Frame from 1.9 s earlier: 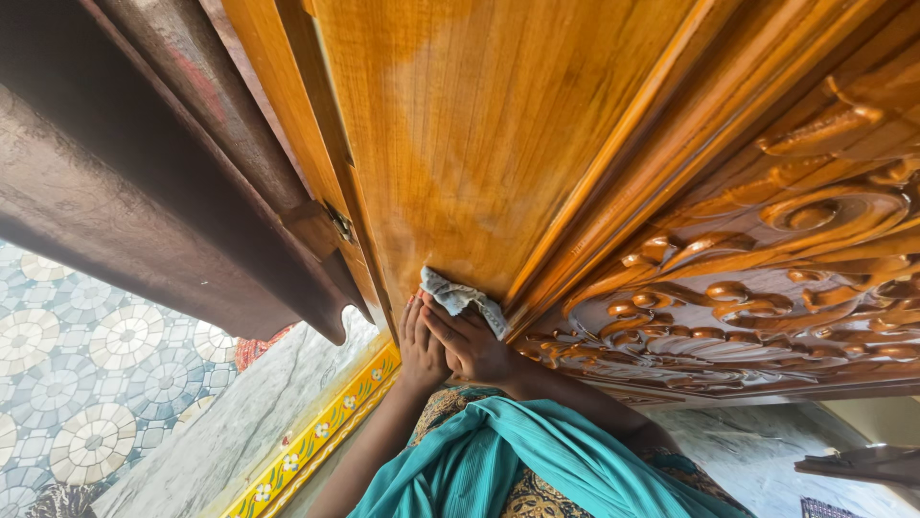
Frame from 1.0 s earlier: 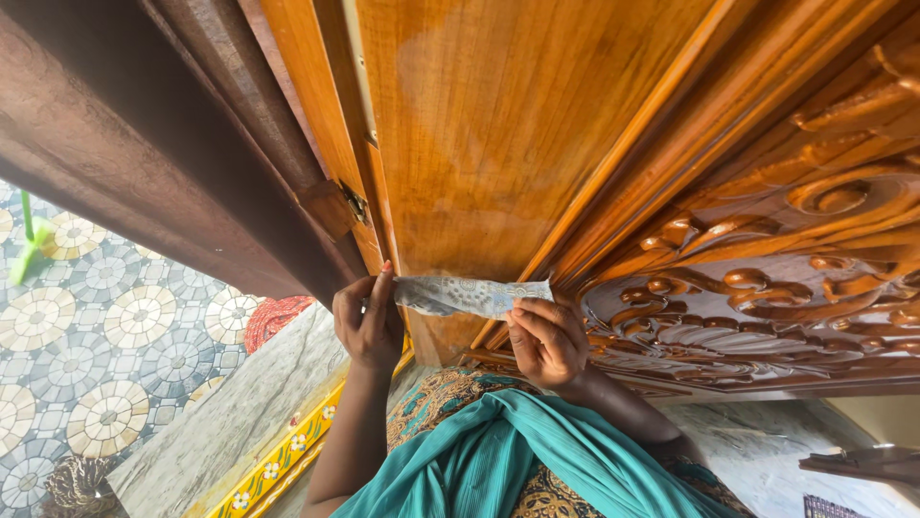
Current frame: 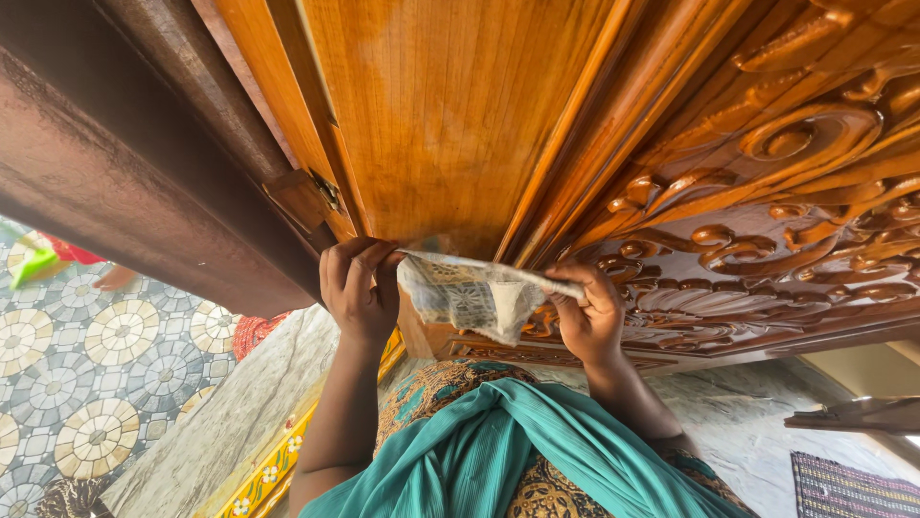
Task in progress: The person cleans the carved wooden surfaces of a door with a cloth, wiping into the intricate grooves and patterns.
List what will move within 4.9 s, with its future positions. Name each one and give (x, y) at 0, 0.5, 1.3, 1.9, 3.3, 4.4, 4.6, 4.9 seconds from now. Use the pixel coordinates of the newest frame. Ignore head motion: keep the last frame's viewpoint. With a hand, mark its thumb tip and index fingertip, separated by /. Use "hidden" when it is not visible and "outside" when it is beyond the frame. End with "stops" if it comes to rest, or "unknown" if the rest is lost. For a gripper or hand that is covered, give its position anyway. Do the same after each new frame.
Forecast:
pale grey patterned cloth: (474, 295) (489, 284) (440, 267) (448, 235) (782, 237) outside outside outside
left hand: (400, 247)/(387, 244) (408, 250)/(397, 250) (372, 234)/(361, 233) (457, 243)/(411, 209) (768, 279)/(810, 247) (913, 354)/outside outside outside
right hand: (550, 288)/(555, 276) (572, 278)/(563, 270) (517, 278)/(525, 263) (528, 259)/(523, 258) (877, 269)/(911, 253) outside outside outside

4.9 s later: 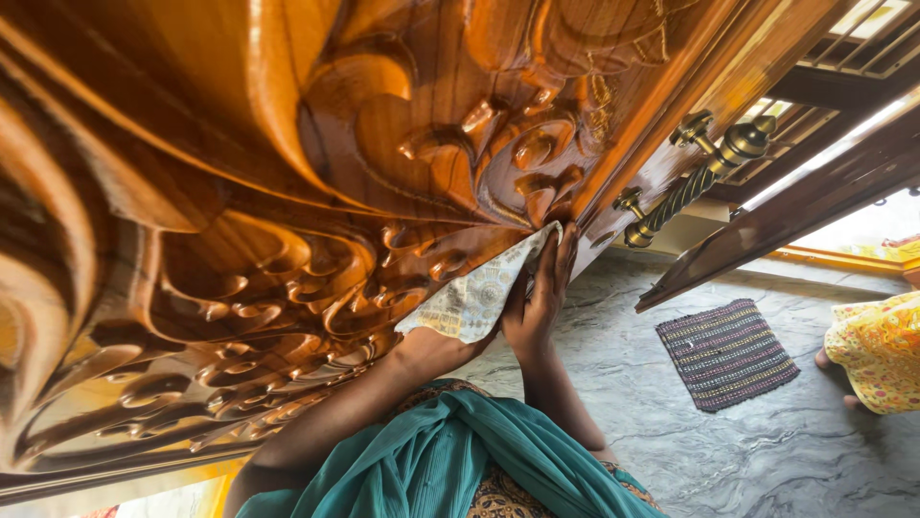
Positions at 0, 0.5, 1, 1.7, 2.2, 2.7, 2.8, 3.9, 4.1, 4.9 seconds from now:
pale grey patterned cloth: (477, 295) (477, 303) (430, 280) (340, 308) (252, 346) (167, 395) (152, 406) outside outside (118, 413)
left hand: (493, 332)/(506, 292) (490, 332)/(502, 294) (454, 313)/(456, 278) (360, 341)/(355, 309) (289, 368)/(276, 340) (213, 404)/(185, 382) (202, 411)/(171, 390) (31, 469)/outside (23, 472)/outside (168, 408)/(128, 393)
right hand: (523, 268)/(555, 233) (517, 270)/(559, 231) (497, 263)/(507, 248) (385, 302)/(386, 293) (284, 344)/(276, 346) (178, 404)/(162, 407) (159, 417)/(141, 417) outside outside (137, 428)/(104, 426)

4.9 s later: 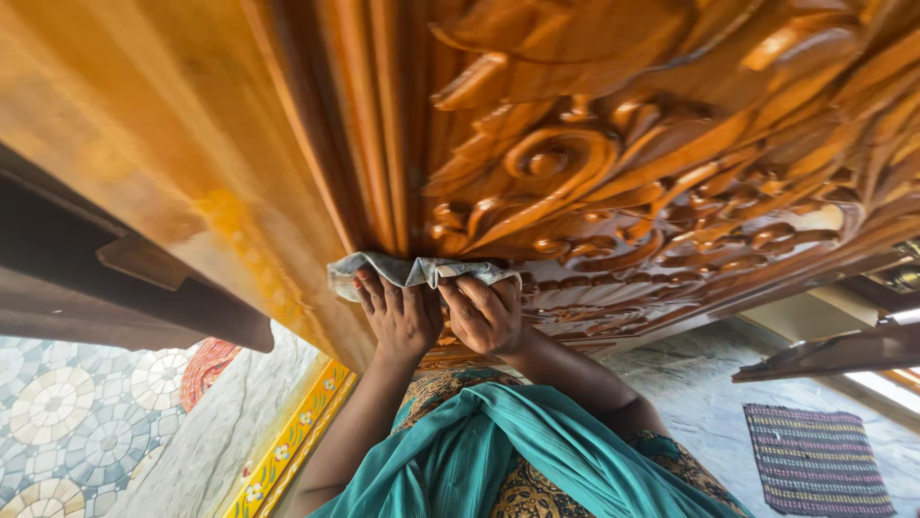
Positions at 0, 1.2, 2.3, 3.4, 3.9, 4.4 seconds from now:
pale grey patterned cloth: (418, 272) (692, 255) (905, 264) (846, 241) (769, 249) (663, 264)
left hand: (428, 284)/(410, 258) (683, 293)/(713, 254) (871, 303)/outside (818, 308)/(856, 267) (749, 296)/(783, 262) (649, 306)/(666, 274)
right hand: (454, 291)/(444, 279) (760, 258)/(761, 255) outside (918, 252)/outside (831, 256)/(842, 241) (703, 275)/(702, 268)

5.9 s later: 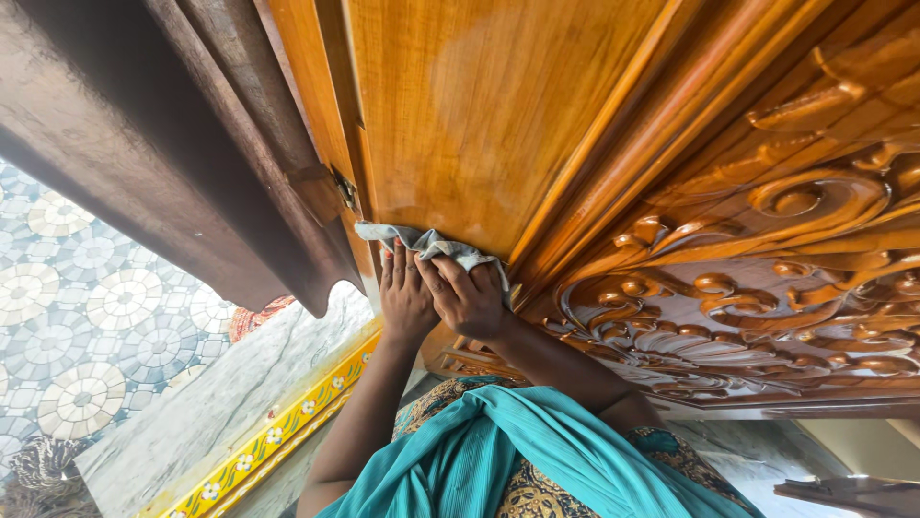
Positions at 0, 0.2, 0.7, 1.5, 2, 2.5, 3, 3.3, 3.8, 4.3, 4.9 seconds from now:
pale grey patterned cloth: (431, 246) (407, 243) (442, 253) (579, 284) (660, 305) (813, 351) outside outside outside outside outside
left hand: (440, 277)/(428, 246) (417, 272)/(402, 241) (449, 293)/(436, 254) (577, 317)/(572, 283) (658, 338)/(682, 307) (790, 390)/(831, 370) (908, 411)/outside outside outside outside (894, 470)/outside
right hand: (432, 283)/(420, 256) (403, 278)/(390, 251) (431, 286)/(430, 262) (624, 314)/(647, 306) (719, 334)/(738, 317) (895, 387)/(907, 387) outside outside outside outside outside

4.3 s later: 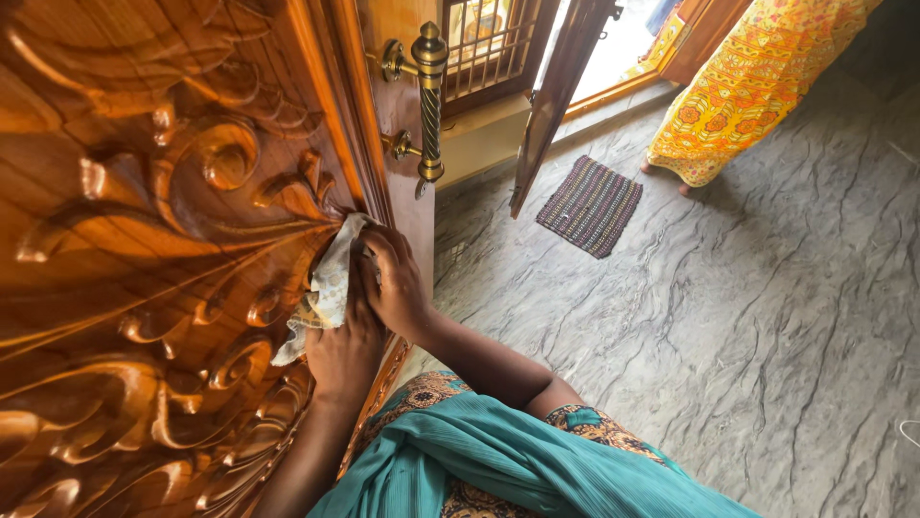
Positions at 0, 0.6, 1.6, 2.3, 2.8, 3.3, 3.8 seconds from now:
pale grey patterned cloth: (329, 285) (301, 350) (122, 419) (169, 434) (134, 478) (161, 469) (187, 472)
left hand: (368, 300)/(352, 262) (368, 362)/(331, 334) (203, 447)/(143, 438) (234, 469)/(200, 444) (234, 491)/(176, 485) (250, 484)/(193, 483) (279, 481)/(223, 481)
right hand: (368, 259)/(364, 234) (340, 332)/(333, 327) (154, 422)/(153, 394) (209, 433)/(209, 394) (189, 477)/(170, 449) (210, 469)/(192, 441) (239, 476)/(214, 452)

